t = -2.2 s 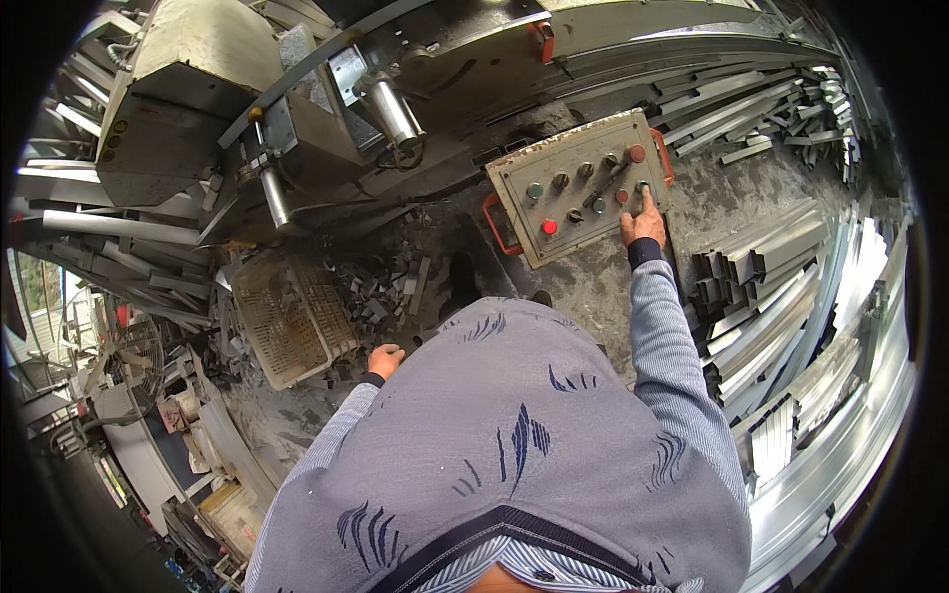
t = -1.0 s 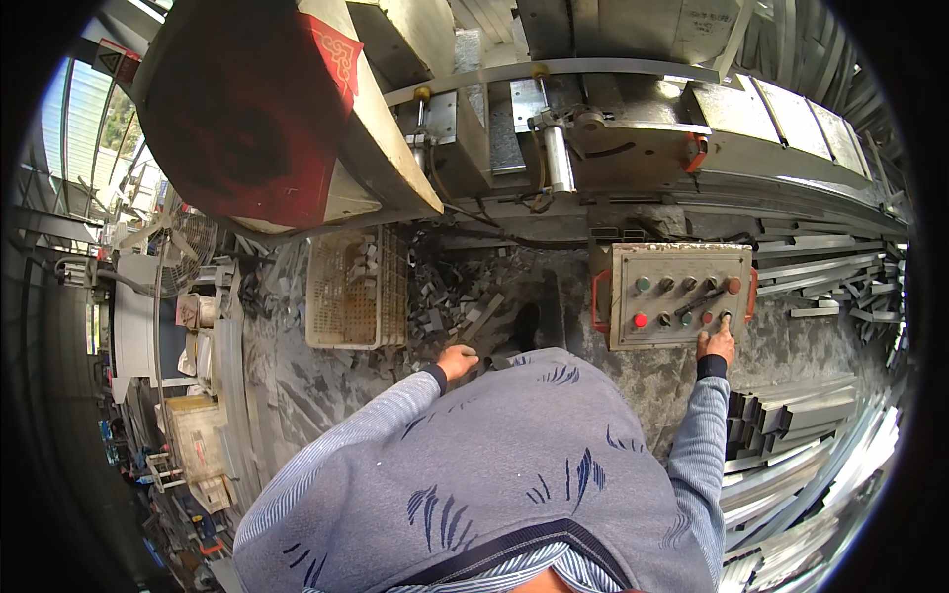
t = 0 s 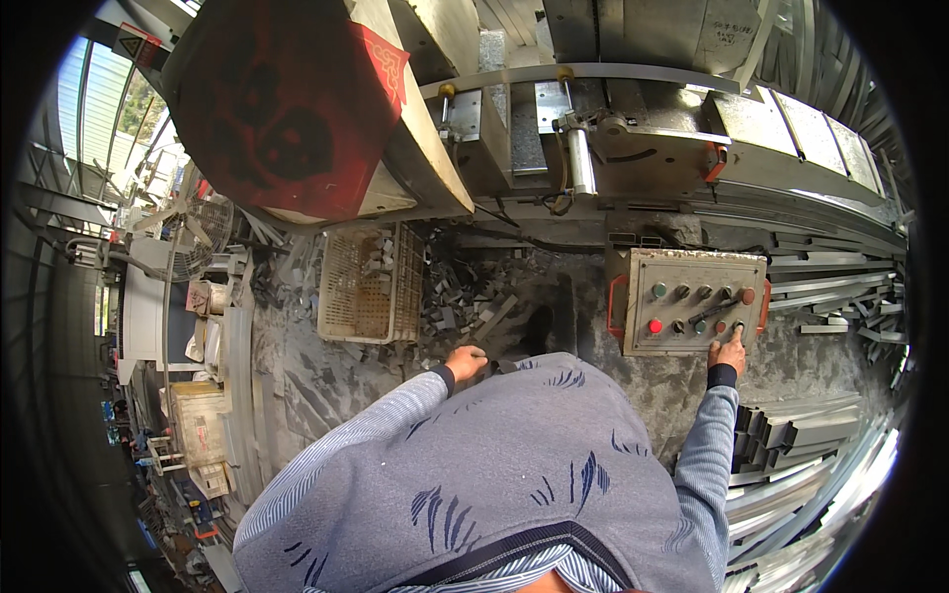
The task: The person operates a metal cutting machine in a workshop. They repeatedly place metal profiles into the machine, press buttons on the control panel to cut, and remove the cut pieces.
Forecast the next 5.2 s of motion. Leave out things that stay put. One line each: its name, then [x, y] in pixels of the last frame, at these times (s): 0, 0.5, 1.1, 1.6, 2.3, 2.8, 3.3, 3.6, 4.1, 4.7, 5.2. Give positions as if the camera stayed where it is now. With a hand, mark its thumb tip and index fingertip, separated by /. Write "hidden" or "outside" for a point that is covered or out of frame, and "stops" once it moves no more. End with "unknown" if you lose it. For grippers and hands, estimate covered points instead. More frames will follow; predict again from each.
long gray aluminum profile: [571, 70] [571, 70] [571, 70] [571, 70] [571, 70] [571, 70] [571, 70] [571, 70] [571, 70] [566, 76] [553, 77]
left hand: [484, 358]/[482, 355] [487, 357]/[485, 353] [490, 357]/[487, 353] [493, 358]/[490, 354] [494, 357]/[491, 353] [493, 357]/[490, 352] [492, 364]/[489, 359] [511, 342]/[508, 335] [534, 129]/[533, 112] [534, 81]/[534, 74] [525, 87]/[524, 78]

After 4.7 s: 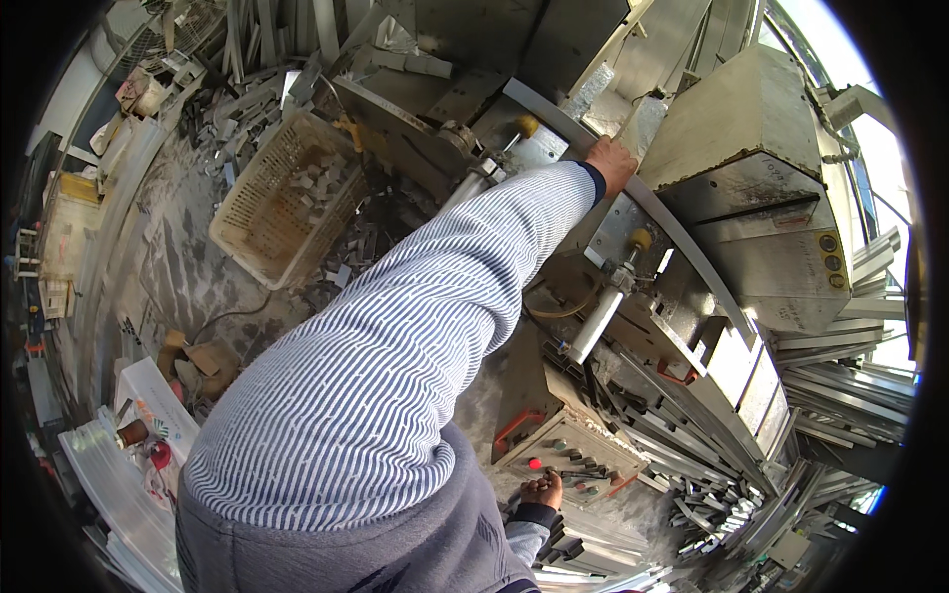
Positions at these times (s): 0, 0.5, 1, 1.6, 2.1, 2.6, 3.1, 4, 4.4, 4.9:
long gray aluminum profile: [647, 200] [636, 190] [629, 183] [624, 179] [626, 180] [640, 196] [652, 204] stops
left hand: [618, 175]/[622, 167] [604, 172]/[612, 162] [593, 163]/[601, 153] [585, 162]/[598, 149] [588, 162]/[601, 148] [590, 158]/[607, 141] [557, 213]/[580, 187] [357, 364]/[358, 351] [396, 376]/[396, 361] [363, 366]/[360, 354]
right hand: [554, 471]/[552, 472] [556, 472]/[552, 473] [556, 473]/[552, 473] [556, 473]/[551, 475] [556, 476]/[551, 477] [553, 475]/[550, 479] [556, 484]/[550, 483] [566, 479]/[592, 477] stops

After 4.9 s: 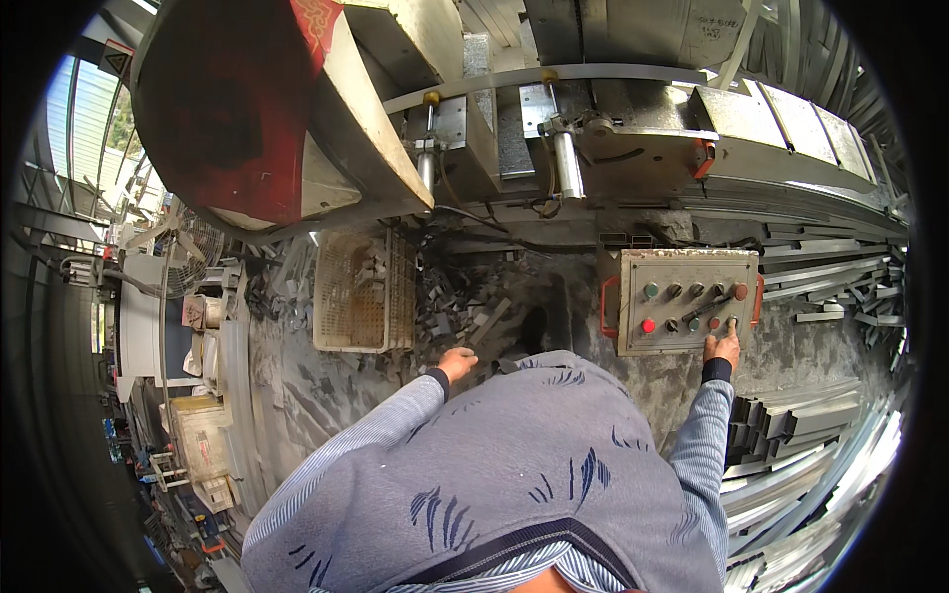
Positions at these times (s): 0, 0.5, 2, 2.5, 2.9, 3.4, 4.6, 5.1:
left hand: [477, 359]/[473, 354] [474, 357]/[471, 352] [476, 356]/[474, 350] [479, 358]/[477, 352] [481, 359]/[478, 354] [482, 358]/[479, 350] [491, 362]/[489, 357] [517, 321]/[516, 311]
right hand: [713, 339]/[734, 318] [713, 340]/[735, 318] [715, 342]/[734, 318] [716, 342]/[735, 318] [717, 342]/[735, 317] [715, 342]/[735, 318] [678, 322]/[674, 331] [681, 318]/[676, 328]

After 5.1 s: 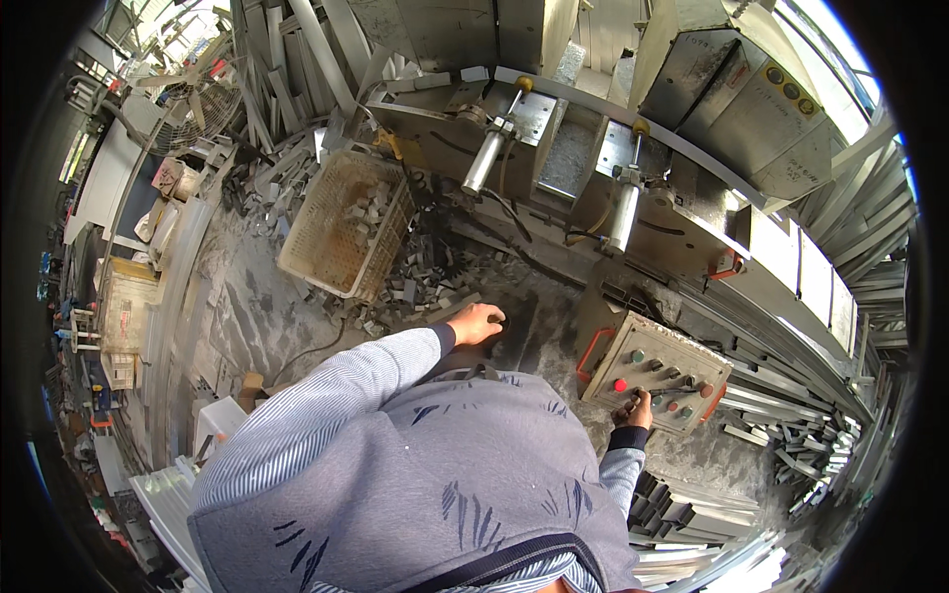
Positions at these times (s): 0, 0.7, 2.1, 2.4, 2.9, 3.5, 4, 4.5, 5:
long gray aluminum profile: [636, 122] [635, 121] [607, 115] [607, 115] [609, 117] [608, 117] [609, 116] [614, 115] [620, 115]
left hand: [500, 328]/[502, 317] [592, 117]/[602, 102] [579, 113]/[582, 106] [581, 115]/[583, 106] [580, 119]/[585, 108] [581, 118]/[585, 107] [583, 113]/[586, 100] [579, 114]/[585, 88] [692, 320]/[677, 301]
right hand: [644, 388]/[636, 395] [646, 403]/[640, 407] [646, 408]/[642, 415] [646, 412]/[643, 417] [646, 412]/[642, 420] [645, 412]/[641, 418] [647, 412]/[645, 412] [660, 429]/[651, 427] [656, 421]/[676, 417]

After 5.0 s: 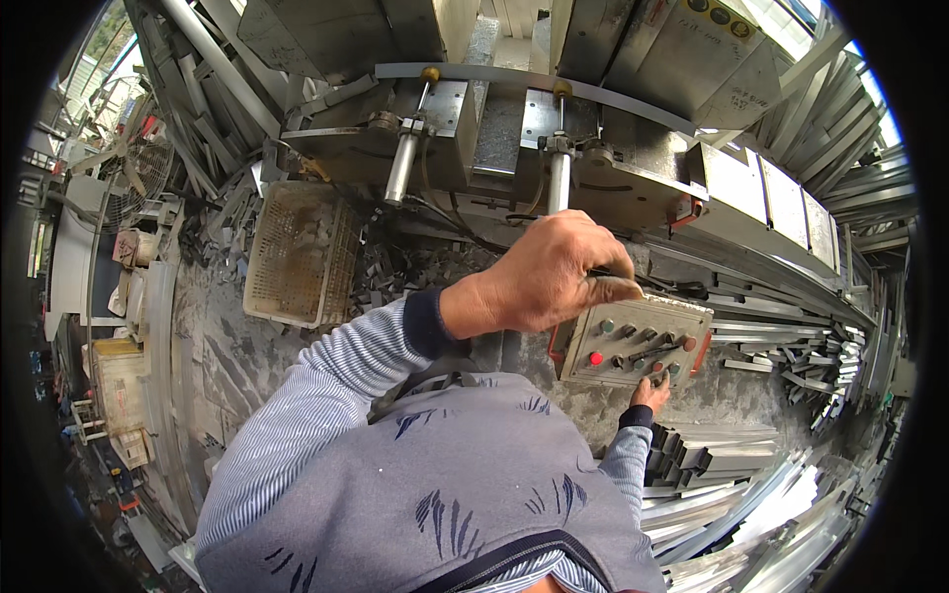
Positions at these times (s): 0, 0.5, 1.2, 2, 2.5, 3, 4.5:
left hand: [638, 302]/[620, 281] outside [386, 348]/[378, 346] [434, 345]/[430, 343] [421, 351]/[418, 351] [416, 352]/[412, 351] [428, 355]/[424, 353]

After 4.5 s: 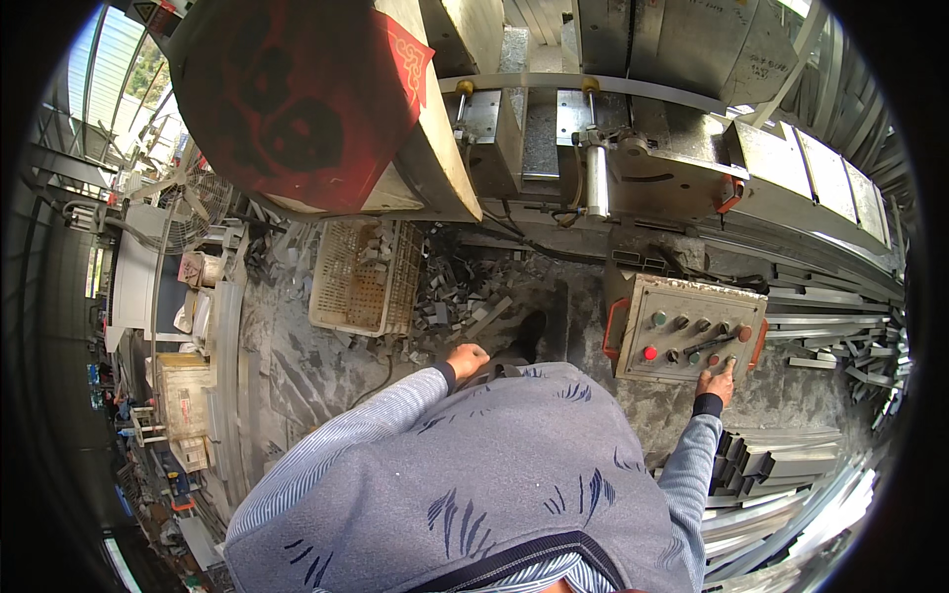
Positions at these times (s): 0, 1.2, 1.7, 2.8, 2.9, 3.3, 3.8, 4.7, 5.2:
long gray aluminum profile: [569, 82] [569, 82] [569, 82] [569, 82] [569, 82] [567, 81] [577, 85] [547, 84] [547, 85]
left hand: [488, 358]/[484, 357] [488, 354]/[484, 353] [485, 355]/[482, 355] [543, 260]/[542, 252] [549, 214]/[547, 204] [540, 99]/[544, 79] [553, 91]/[556, 80] [526, 95]/[529, 83] [530, 89]/[531, 84]
right hand: [709, 375]/[735, 356] [708, 374]/[735, 358] [684, 366]/[688, 370] [681, 350]/[677, 357] [682, 351]/[678, 359] [686, 359]/[682, 367] [688, 367]/[685, 369] stops

